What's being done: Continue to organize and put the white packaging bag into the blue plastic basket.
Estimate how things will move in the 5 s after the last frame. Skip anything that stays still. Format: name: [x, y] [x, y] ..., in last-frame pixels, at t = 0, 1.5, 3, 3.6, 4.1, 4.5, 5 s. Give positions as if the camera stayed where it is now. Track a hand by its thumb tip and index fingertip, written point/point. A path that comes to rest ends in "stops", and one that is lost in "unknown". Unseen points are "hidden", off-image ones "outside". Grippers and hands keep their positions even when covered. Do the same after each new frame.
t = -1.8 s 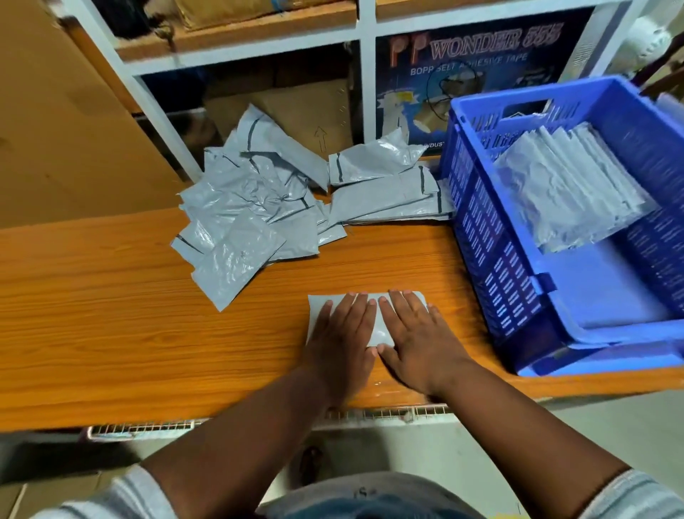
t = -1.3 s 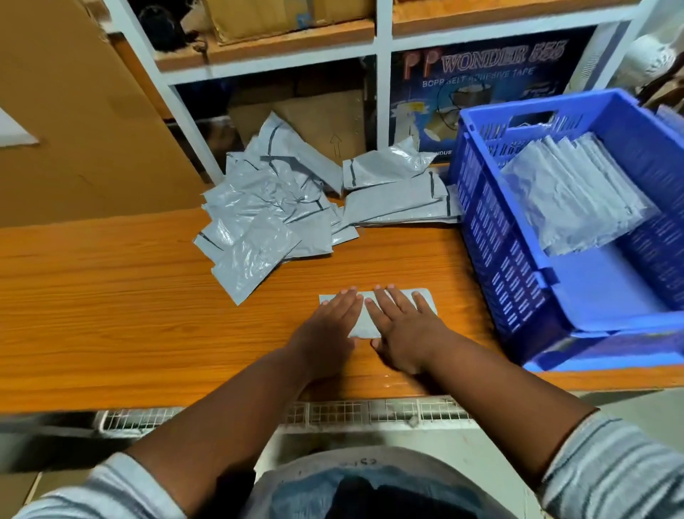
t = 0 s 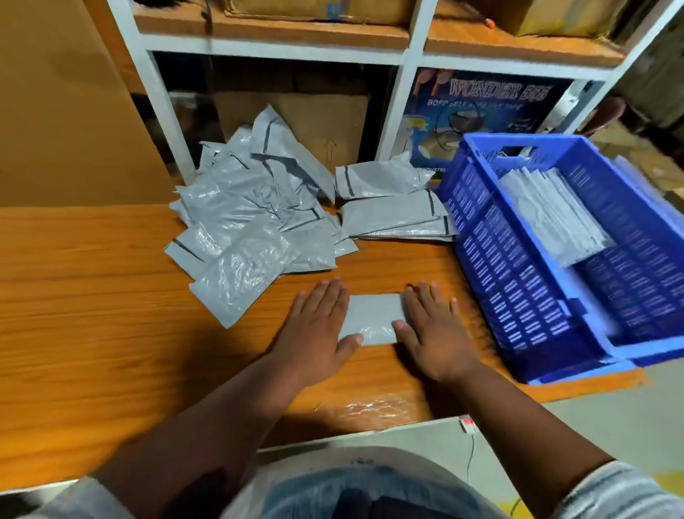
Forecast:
white packaging bag: [369, 319] [425, 285] [527, 220] [537, 223] stops
white packaging bag: [244, 271] [244, 271] [244, 271] [251, 269] [252, 265] [278, 288] [354, 334]
left hand: [360, 334]/[346, 287] [400, 263]/[399, 245] [509, 199]/[484, 180] [347, 245]/[331, 240] [217, 307]/[215, 293] [234, 259]/[234, 263] [301, 302]/[295, 334]
right hand: [399, 320]/[407, 288] [427, 261]/[431, 268] [523, 175]/[534, 174] [361, 214]/[362, 216] [277, 271]/[279, 240] [304, 263]/[310, 261] [380, 289]/[390, 301]

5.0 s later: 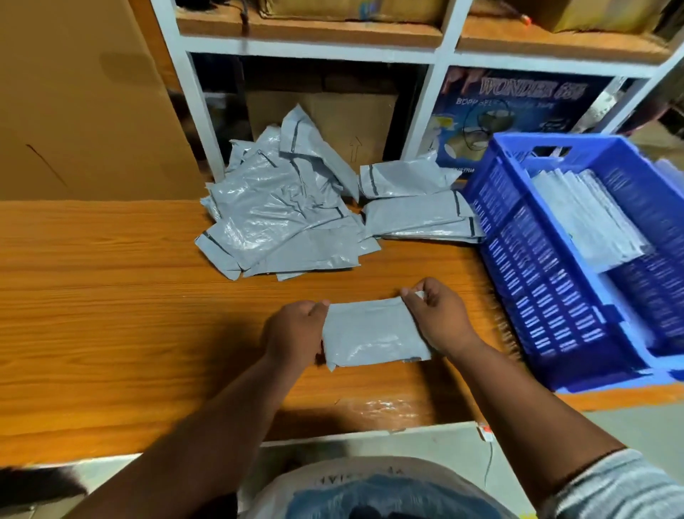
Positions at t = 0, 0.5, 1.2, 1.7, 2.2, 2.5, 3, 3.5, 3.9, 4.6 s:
white packaging bag: [374, 332] [365, 351] [368, 346] [374, 353] [377, 349] [374, 351] [375, 344] [382, 320] stops
left hand: [324, 298]/[316, 329] [359, 323]/[330, 294] [369, 316]/[339, 291] [377, 327]/[352, 298] [404, 331]/[383, 300] [401, 334]/[381, 302] [392, 363]/[385, 327] [384, 356]/[372, 316] [386, 354]/[378, 310] [384, 328]/[377, 304]
right hand: [403, 288]/[413, 300] [381, 317]/[386, 295] [378, 316]/[379, 290] [387, 323]/[386, 293] [415, 311]/[420, 278] [413, 319]/[416, 290] [413, 367]/[406, 327] [408, 340]/[400, 299] [396, 350]/[388, 307] [404, 338]/[396, 309]

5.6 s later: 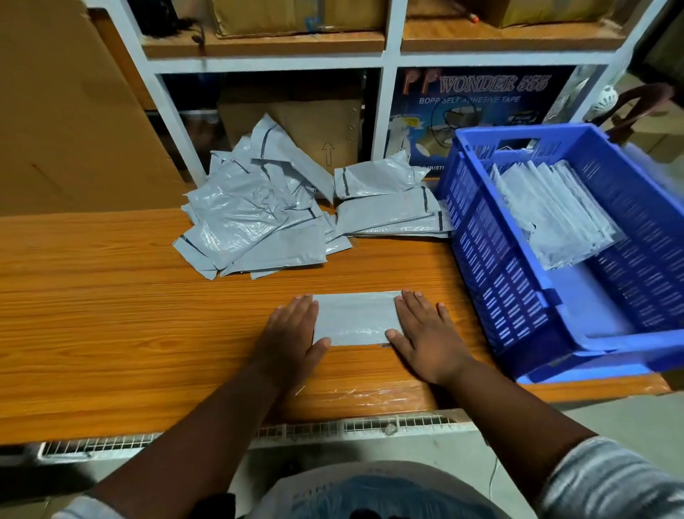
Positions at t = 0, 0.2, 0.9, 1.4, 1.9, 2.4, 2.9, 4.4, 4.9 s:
white packaging bag: [358, 318] [361, 318] [349, 319] [370, 269] [518, 191] [523, 194] [514, 209] [532, 218] [532, 218]
white packaging bag: [282, 247] [282, 247] [282, 247] [282, 247] [282, 247] [282, 247] [282, 247] [282, 246] [310, 238]
left hand: [326, 339]/[316, 302] [348, 333]/[346, 302] [341, 332]/[339, 284] [366, 239]/[364, 227] [462, 143]/[466, 120] [500, 175]/[479, 160] [492, 171]/[478, 158] [276, 272]/[270, 248] [291, 224]/[281, 223]
right hand: [393, 329]/[401, 295] [358, 335]/[359, 302] [360, 340]/[366, 307] [375, 262]/[387, 254] [515, 175]/[537, 171] [516, 182]/[525, 177] [513, 196]/[519, 186] [305, 262]/[301, 247] [350, 198]/[359, 222]

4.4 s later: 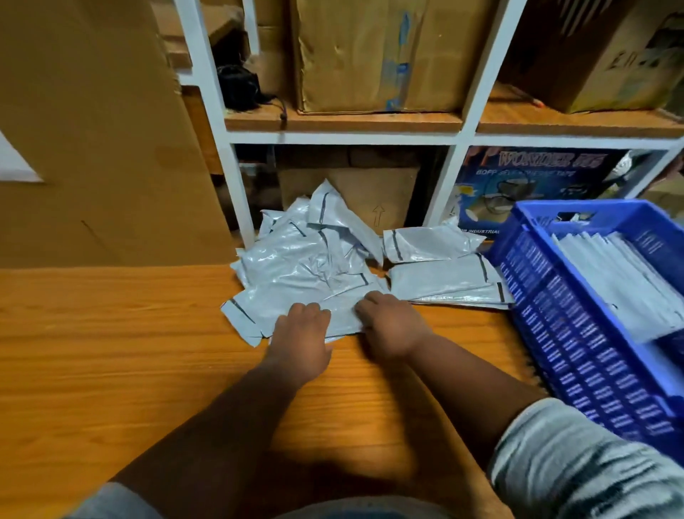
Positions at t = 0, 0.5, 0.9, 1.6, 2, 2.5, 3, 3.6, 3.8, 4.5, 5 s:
white packaging bag: [337, 314] [381, 313] [433, 339] [432, 387] [425, 421] [422, 417] [422, 414] [419, 415] [418, 405] [429, 409] [424, 407]
left hand: [333, 344]/[326, 316] [365, 301]/[354, 299] [378, 342]/[386, 338] [388, 381]/[377, 362] [369, 397]/[363, 381] [451, 409]/[433, 374] [430, 406]/[423, 363] [427, 424]/[411, 382] [412, 428]/[394, 382] [402, 464]/[384, 412] [410, 442]/[400, 397]
right hand: [367, 335]/[361, 317] [434, 278]/[441, 302] [510, 322]/[508, 341] [503, 385]/[497, 385] [498, 409]/[504, 393] [457, 400]/[450, 365] [439, 406]/[431, 365] [435, 412]/[428, 373] [436, 400]/[428, 362] [414, 434]/[402, 390] [438, 441]/[420, 399]

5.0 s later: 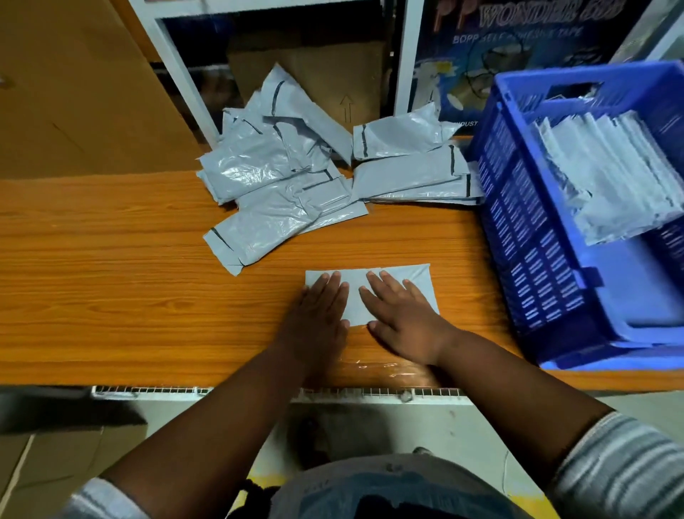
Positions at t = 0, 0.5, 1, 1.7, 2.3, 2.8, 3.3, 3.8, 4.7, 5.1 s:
white packaging bag: [370, 295] [373, 295] [370, 296] [372, 293] [404, 305] [518, 206] [593, 145] [543, 182] [577, 177] [577, 177]
left hand: [346, 321]/[344, 285] [372, 310]/[372, 281] [324, 315]/[317, 282] [353, 320]/[350, 280] [341, 273]/[341, 264] [439, 192]/[423, 197] [484, 180]/[468, 188] [451, 194]/[437, 205] [282, 247]/[274, 224] [231, 258]/[231, 236]
right hand: [370, 320]/[361, 286] [387, 303]/[391, 280] [408, 295]/[421, 260] [363, 317]/[365, 279] [398, 281]/[414, 284] [516, 154]/[546, 165] [603, 102]/[629, 108] [542, 141]/[544, 142] [326, 201]/[332, 199] [291, 236]/[289, 194]

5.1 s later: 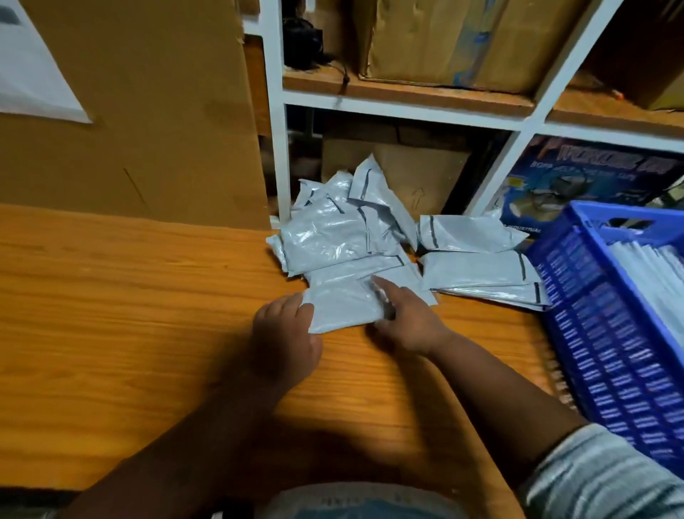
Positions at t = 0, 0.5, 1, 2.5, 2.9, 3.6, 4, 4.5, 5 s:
white packaging bag: [337, 307] [395, 324] [441, 386] [407, 398] [408, 401] [408, 398] [413, 376] [427, 374] [420, 370]
left hand: [309, 342]/[307, 315] [354, 295]/[356, 299] [387, 350]/[387, 371] [434, 382]/[420, 357] [426, 391]/[410, 352] [392, 399]/[389, 360] [395, 404]/[388, 357] [403, 401]/[397, 354] [432, 403]/[418, 354]
right hand: [374, 324]/[373, 278] [459, 300]/[440, 304] [526, 359]/[530, 378] [443, 387]/[433, 357] [439, 390]/[434, 357] [415, 401]/[409, 364] [417, 383]/[414, 344] [417, 403]/[406, 358] [439, 400]/[431, 359]

